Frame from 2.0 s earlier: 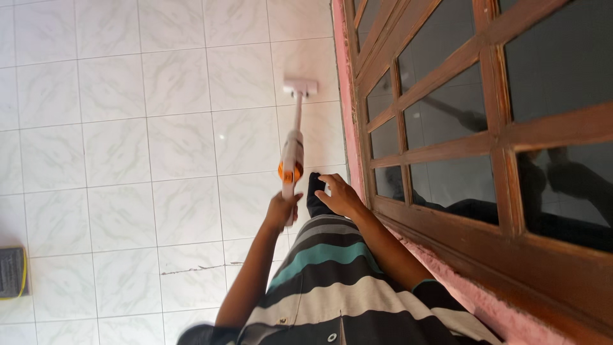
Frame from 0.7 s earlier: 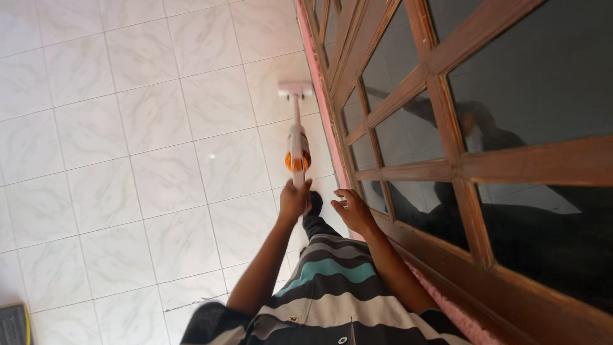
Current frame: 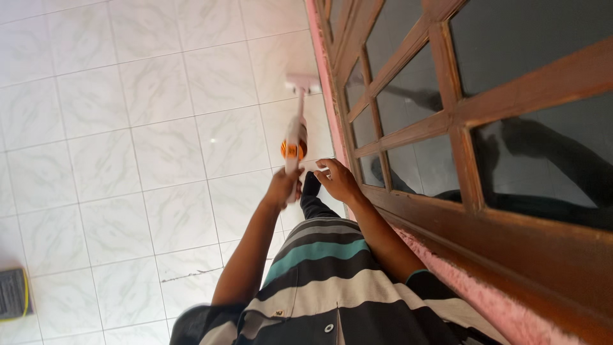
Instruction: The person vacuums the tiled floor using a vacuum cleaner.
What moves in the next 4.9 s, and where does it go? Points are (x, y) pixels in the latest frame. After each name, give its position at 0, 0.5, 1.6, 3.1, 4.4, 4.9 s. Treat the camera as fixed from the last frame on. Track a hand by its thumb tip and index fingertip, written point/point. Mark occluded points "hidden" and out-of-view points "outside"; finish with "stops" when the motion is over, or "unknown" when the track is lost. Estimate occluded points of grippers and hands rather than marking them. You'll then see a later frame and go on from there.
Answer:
white and orange stick vacuum cleaner: (296, 134) (298, 232) (309, 88) outside outside outside
left hand: (302, 168)/(299, 173) (301, 265)/(298, 270) (319, 114)/(320, 123) outside/(261, 11) outside (230, 7)/(235, 20)
right hand: (316, 173)/(319, 164) (309, 207)/(310, 195) (325, 149)/(328, 142) outside outside outside

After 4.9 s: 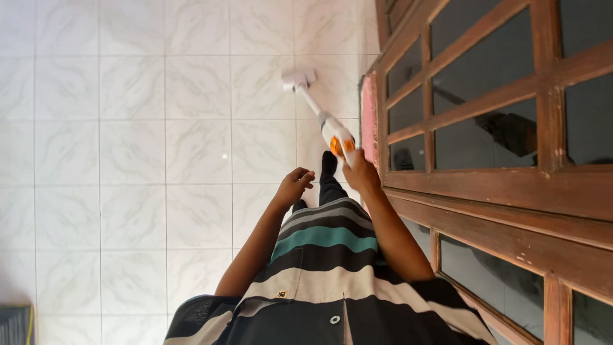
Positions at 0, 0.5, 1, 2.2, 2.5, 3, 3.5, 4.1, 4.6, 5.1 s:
white and orange stick vacuum cleaner: (332, 128) (318, 133) (293, 128) (241, 93) (204, 83) (177, 91) (129, 71) (105, 83) (49, 41) (45, 39)
left hand: (312, 172)/(312, 175) (288, 190)/(291, 192) (286, 166)/(290, 168) (254, 140)/(259, 144) (229, 145)/(236, 147) (177, 136)/(188, 140) (146, 158)/(158, 160) (110, 111)/(125, 118) (68, 96)/(88, 104) (59, 65)/(79, 76)
right hand: (345, 163)/(355, 153) (335, 165)/(345, 153) (316, 158)/(326, 148) (275, 112)/(279, 99) (235, 103)/(241, 89) (209, 112)/(217, 99) (158, 89)/(167, 76) (135, 98)/(144, 84) (81, 51)/(87, 39) (75, 38)/(86, 28)

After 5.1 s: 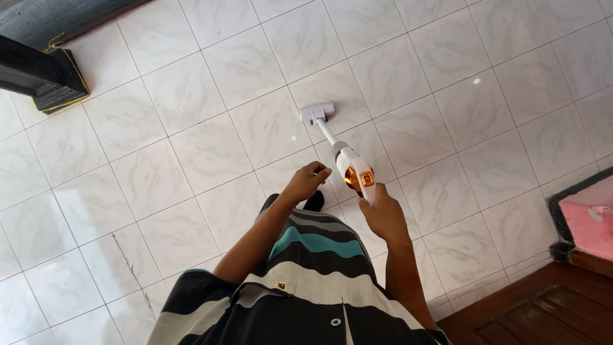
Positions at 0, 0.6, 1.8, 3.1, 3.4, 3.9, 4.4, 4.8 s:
white and orange stick vacuum cleaner: (348, 160) (321, 76) (259, 36) outside outside outside outside outside
left hand: (329, 171)/(325, 175) (280, 136)/(283, 142) (228, 77)/(233, 86) outside outside outside outside outside
right hand: (361, 200)/(373, 193) (329, 109)/(344, 103) (264, 70)/(283, 67) outside outside outside outside outside

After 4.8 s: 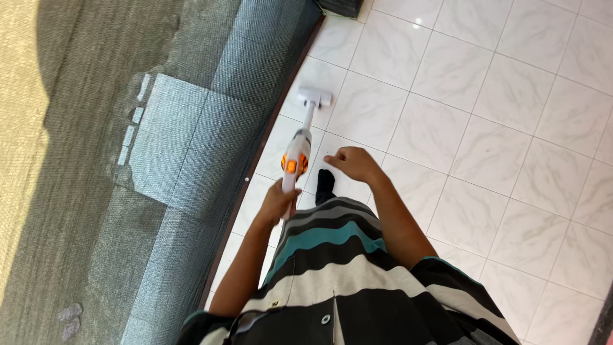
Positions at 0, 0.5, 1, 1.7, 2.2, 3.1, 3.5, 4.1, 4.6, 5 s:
white and orange stick vacuum cleaner: (300, 146) (326, 59) (311, 102) (273, 258) (333, 186) (340, 258) (354, 301) (418, 207) (417, 275) outside
left hand: (301, 190)/(296, 184) (324, 98)/(319, 98) (309, 141)/(303, 144) (268, 310)/(268, 297) (328, 227)/(322, 223) (337, 302)/(332, 299) outside/(353, 341) (412, 246)/(403, 244) (411, 313)/(400, 310) outside
right hand: (325, 159)/(340, 167) (385, 159)/(390, 170) (353, 166)/(361, 168) (273, 261)/(270, 249) (358, 239)/(372, 217) (340, 279)/(351, 251) (349, 298)/(347, 280) (455, 286)/(458, 274) (424, 302)/(434, 277) outside

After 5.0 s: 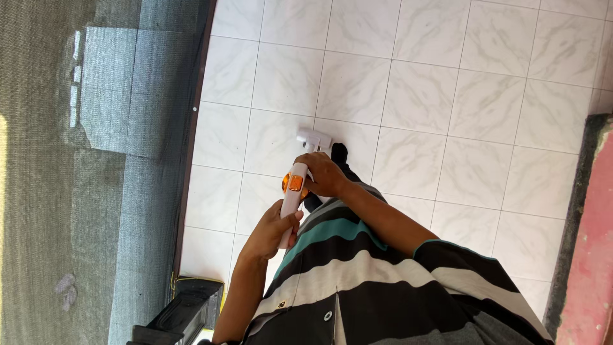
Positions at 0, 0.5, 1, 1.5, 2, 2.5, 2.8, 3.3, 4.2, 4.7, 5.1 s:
white and orange stick vacuum cleaner: (300, 171) (350, 125) (384, 67) (391, 142) (413, 182) (441, 92) (454, 84) (489, 170) (552, 115) (573, 128) outside
left hand: (300, 214)/(299, 210) (349, 170)/(344, 166) (387, 111)/(378, 117) (396, 182)/(388, 188) (429, 226)/(417, 225) (439, 136)/(428, 140) (457, 128)/(444, 133) (506, 215)/(486, 214) (552, 156)/(535, 157) (578, 168)/(559, 171) outside
right hand: (300, 178)/(297, 162) (358, 152)/(362, 135) (428, 135)/(431, 125) (389, 166)/(396, 139) (408, 190)/(407, 173) (505, 157)/(506, 148) (518, 160)/(518, 153) (490, 196)/(497, 169) outside outside (595, 228)/(599, 199)

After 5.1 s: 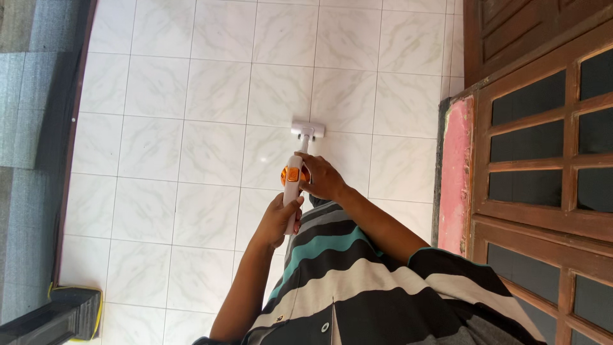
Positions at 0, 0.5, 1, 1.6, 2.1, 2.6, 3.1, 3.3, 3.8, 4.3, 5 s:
white and orange stick vacuum cleaner: (296, 163) (328, 174) (364, 94) (386, 118) (411, 201) (422, 134) (444, 171) (453, 176) (462, 145) (492, 124) (516, 85)
left hand: (302, 198)/(300, 198) (334, 213)/(330, 212) (367, 133)/(360, 139) (391, 158)/(384, 164) (415, 245)/(405, 240) (420, 175)/(411, 176) (443, 206)/(432, 209) (454, 211)/(440, 213) (465, 178)/(456, 182) (494, 131)/(477, 134) (469, 120)/(455, 129)
right hand: (299, 181)/(299, 152) (333, 186)/(337, 170) (418, 156)/(421, 149) (421, 167)/(422, 157) (406, 219)/(404, 206) (449, 203)/(448, 191) (448, 204)/(444, 197) (450, 206)/(443, 202) (464, 212)/(465, 206) (479, 162)/(482, 158) (519, 122)/(532, 109)

